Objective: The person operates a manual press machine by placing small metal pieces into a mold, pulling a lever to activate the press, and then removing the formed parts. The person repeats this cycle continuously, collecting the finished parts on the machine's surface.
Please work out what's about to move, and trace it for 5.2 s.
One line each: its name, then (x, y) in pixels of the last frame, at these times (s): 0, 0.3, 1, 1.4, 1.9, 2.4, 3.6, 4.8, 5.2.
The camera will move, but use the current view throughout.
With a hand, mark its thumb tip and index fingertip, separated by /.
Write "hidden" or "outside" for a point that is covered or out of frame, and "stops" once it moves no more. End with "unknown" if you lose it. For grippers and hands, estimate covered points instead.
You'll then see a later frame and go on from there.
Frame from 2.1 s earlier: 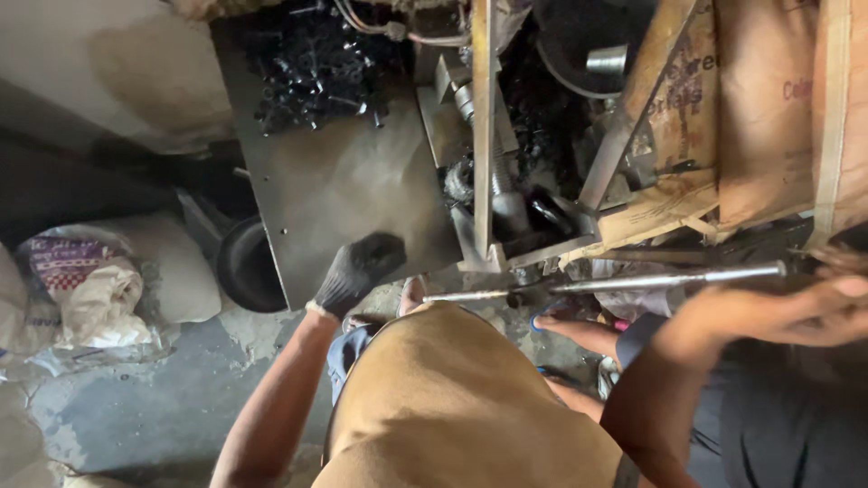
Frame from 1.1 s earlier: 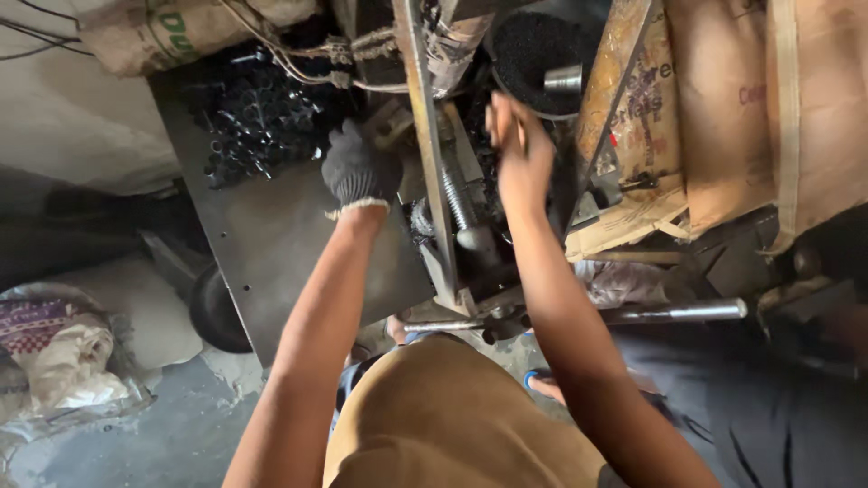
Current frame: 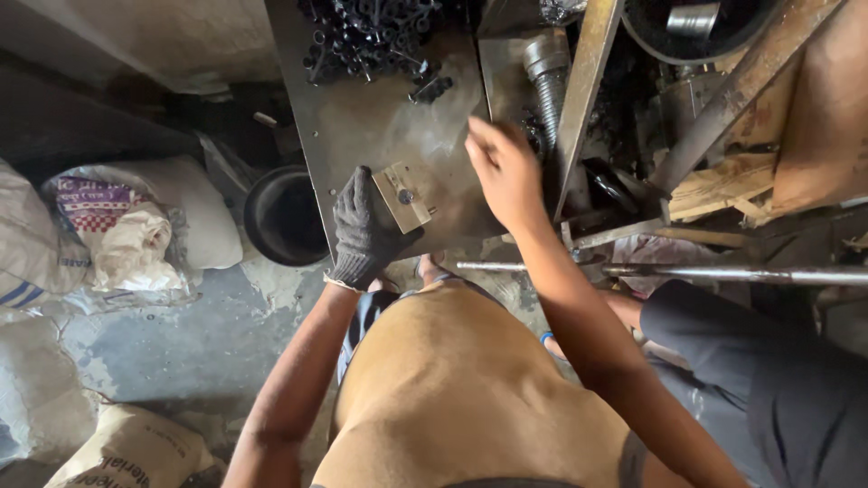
metal mold half with pins: (400, 198) (407, 196) (398, 193) (426, 164) (450, 175) (401, 197) (384, 212) (381, 202) (404, 193)
metal mold half with round cavities: (411, 202) (417, 200) (409, 198) (431, 180) (454, 184) (429, 177) (429, 177) (414, 208) (421, 198)
black molded plastic cluster: (431, 89) (424, 89) (384, 89) stops
black molded plastic cluster: hidden hidden hidden hidden hidden (431, 175) outside hidden hidden
left hand: (419, 234)/(359, 172) (416, 236)/(365, 171) (418, 226)/(369, 163) (444, 169)/(417, 117) (454, 200)/(458, 128) (421, 228)/(383, 157) (405, 248)/(352, 178) (392, 242)/(366, 175) (426, 209)/(392, 182)
right hand: (474, 153)/(480, 129) (430, 107)/(440, 85) (450, 146)/(448, 122) (599, 177)/(609, 155) (595, 171)/(604, 158) (531, 222)/(531, 213) (449, 29)/(446, 16) (419, 242)/(395, 174) (525, 224)/(539, 198)

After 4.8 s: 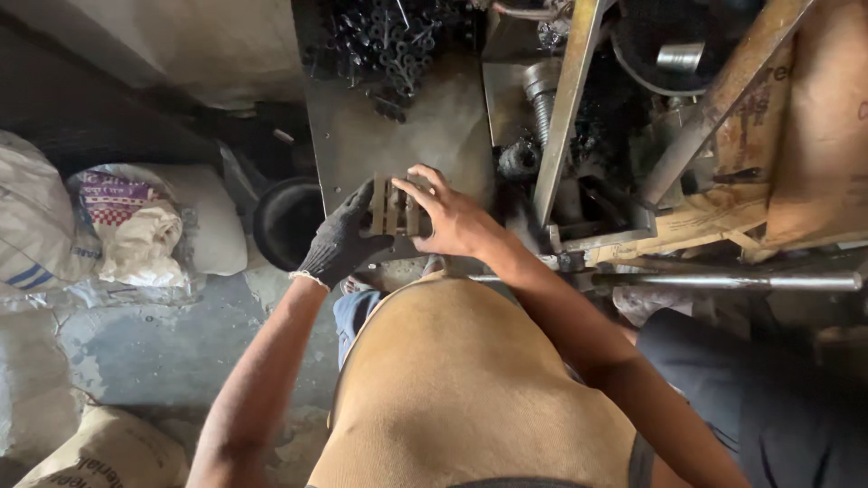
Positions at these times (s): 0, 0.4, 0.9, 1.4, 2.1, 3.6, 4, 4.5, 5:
long steel screw handle bar: (658, 281) (658, 281) (658, 281) (658, 281) (640, 291) (461, 316) (650, 265) (610, 297) (564, 283)
metal mold half with pins: (384, 206) (406, 199) (496, 78) hidden hidden hidden hidden hidden hidden
metal mold half with round cavities: (414, 210) (421, 204) (512, 83) hidden hidden hidden hidden hidden hidden
left hand: (392, 244)/(371, 180) (426, 215)/(396, 188) (505, 105)/(478, 77) (495, 47)/(489, 36) (523, 57)/(506, 56) (372, 239)/(375, 220) (467, 300)/(472, 261) (454, 307)/(448, 300) (419, 307)/(397, 317)
right hand: (417, 245)/(397, 178) (517, 228)/(529, 203) (599, 189)/(610, 177) (597, 190)/(604, 179) (759, 272)/(782, 264) (512, 310)/(498, 296) (833, 234)/(857, 238) (788, 246)/(795, 236) (718, 229)/(709, 225)

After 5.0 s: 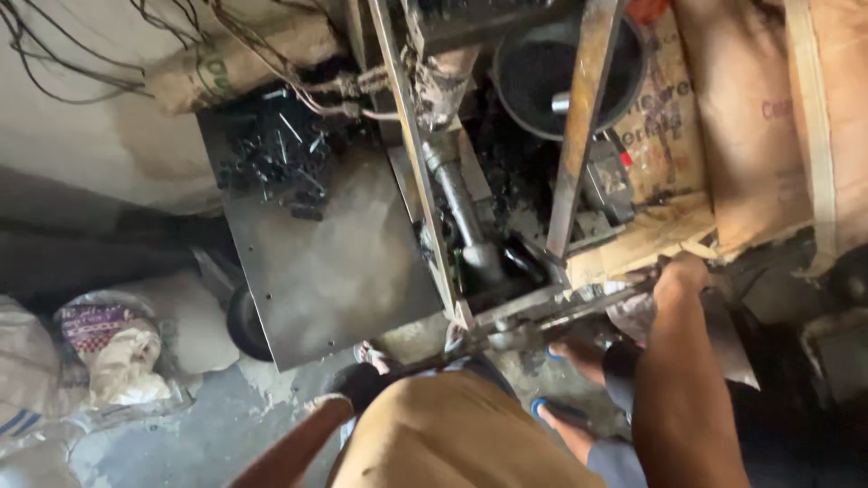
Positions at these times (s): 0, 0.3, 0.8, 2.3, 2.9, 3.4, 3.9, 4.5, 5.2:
small black switch lever: hidden hidden (657, 200) (618, 160) (621, 157) (626, 159) (630, 157) (636, 160) (637, 177)
left hand: (390, 382)/(373, 393) (394, 385)/(387, 375) (435, 351)/(432, 352) (460, 367)/(446, 372) (462, 364)/(443, 371) (460, 364)/(443, 368) (459, 365)/(444, 369) (464, 362)/(444, 367) (456, 364)/(444, 367)
right hand: (677, 252)/(668, 249) (682, 243)/(666, 243) (686, 241)/(679, 230) (610, 158)/(608, 151) (615, 153)/(610, 146) (621, 152)/(613, 146) (623, 153)/(615, 146) (626, 152)/(619, 146) (663, 143)/(653, 127)

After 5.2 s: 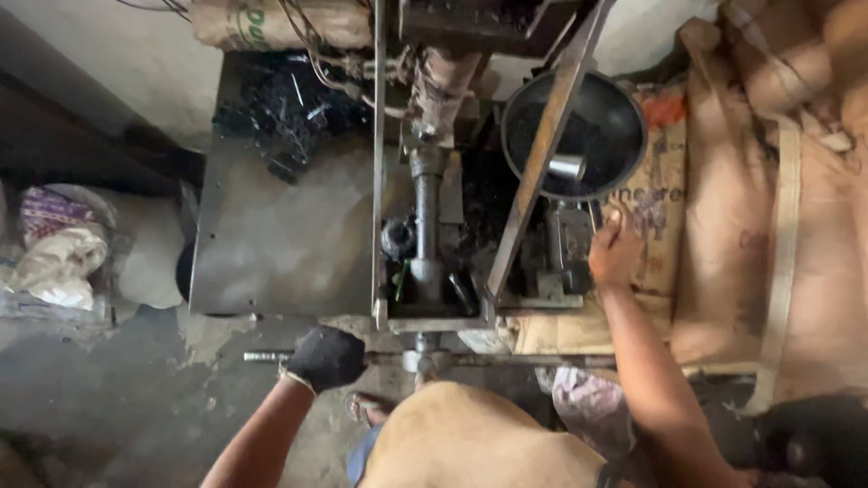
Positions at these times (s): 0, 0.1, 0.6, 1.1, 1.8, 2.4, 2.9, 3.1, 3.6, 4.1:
long steel screw handle bar: (461, 359) (458, 345) (466, 323) (466, 326) (474, 340) (478, 341) (466, 328) (467, 331) (494, 348) (356, 338)
small black switch lever: (594, 248) (594, 251) (595, 263) (598, 281) hidden hidden (599, 254) stops
left hand: (361, 356)/(349, 356) (362, 353)/(351, 352) (366, 337)/(359, 333) (365, 342)/(357, 337) (312, 341)/(303, 337) (311, 347)/(302, 340) (317, 336)/(304, 334) (316, 334)/(304, 334) (344, 339)/(339, 339) (297, 292)/(306, 282)
right hand: (615, 207)/(612, 191) (611, 201)/(605, 190) (594, 255)/(594, 244) (602, 258)/(605, 239) (516, 155)/(514, 154) (591, 95)/(590, 85) (666, 249)/(683, 248) (663, 296)/(667, 304) (725, 349)/(680, 343) (307, 315)/(315, 326)

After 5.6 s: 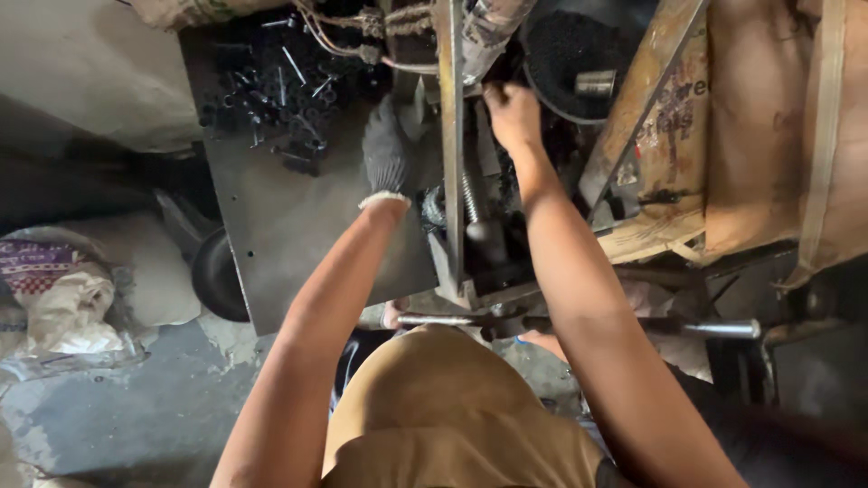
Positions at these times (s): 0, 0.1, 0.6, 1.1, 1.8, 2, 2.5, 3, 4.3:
metal mold half with pins: (418, 106) (420, 98) (402, 104) (319, 241) (344, 241) (361, 252) (362, 252) (293, 287) (301, 286)
metal mold half with round cavities: hidden hidden (415, 114) (340, 245) (365, 245) (371, 256) (372, 256) (341, 253) (338, 257)
left hand: (428, 125)/(394, 95) (431, 97)/(387, 78) (410, 130)/(371, 106) (334, 280)/(294, 241) (364, 278)/(328, 204) (376, 274)/(364, 205) (367, 280)/(364, 212) (321, 310)/(265, 255) (320, 317)/(267, 257)
right hand: (491, 78)/(495, 84) (487, 89)/(488, 95) (514, 105)/(506, 100) (483, 252)/(490, 244) (490, 246)/(495, 246) (490, 244)/(496, 243) (493, 244)/(498, 242) (376, 249)/(387, 237) (385, 263)/(336, 224)

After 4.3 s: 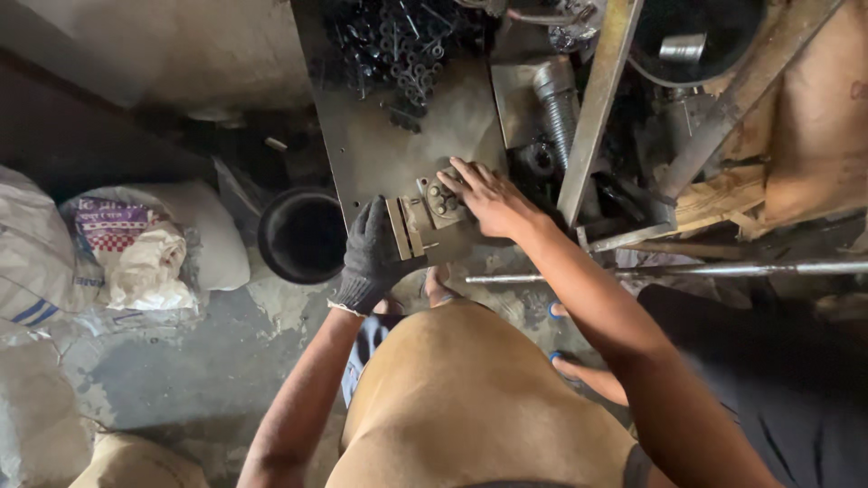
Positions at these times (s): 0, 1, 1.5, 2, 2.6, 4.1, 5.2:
long steel screw handle bar: (667, 272) (667, 272) (667, 272) (667, 272) (667, 272) (579, 266) (660, 271)
metal mold half with pins: (410, 226) (426, 209) (507, 79) hidden hidden hidden hidden
metal mold half with round cavities: (445, 199) (442, 213) (524, 83) hidden hidden hidden hidden
left hand: (426, 258)/(380, 197) (446, 226)/(414, 199) (518, 104)/(489, 78) (510, 52)/(498, 44) (523, 57)/(502, 57) (424, 190)/(420, 168) (495, 301)/(493, 276)
right hand: (481, 210)/(442, 169) (530, 241)/(536, 217) (616, 186)/(624, 172) (613, 185)/(617, 178) (616, 180)/(620, 179) (621, 260)/(647, 239) (821, 227)/(831, 219)

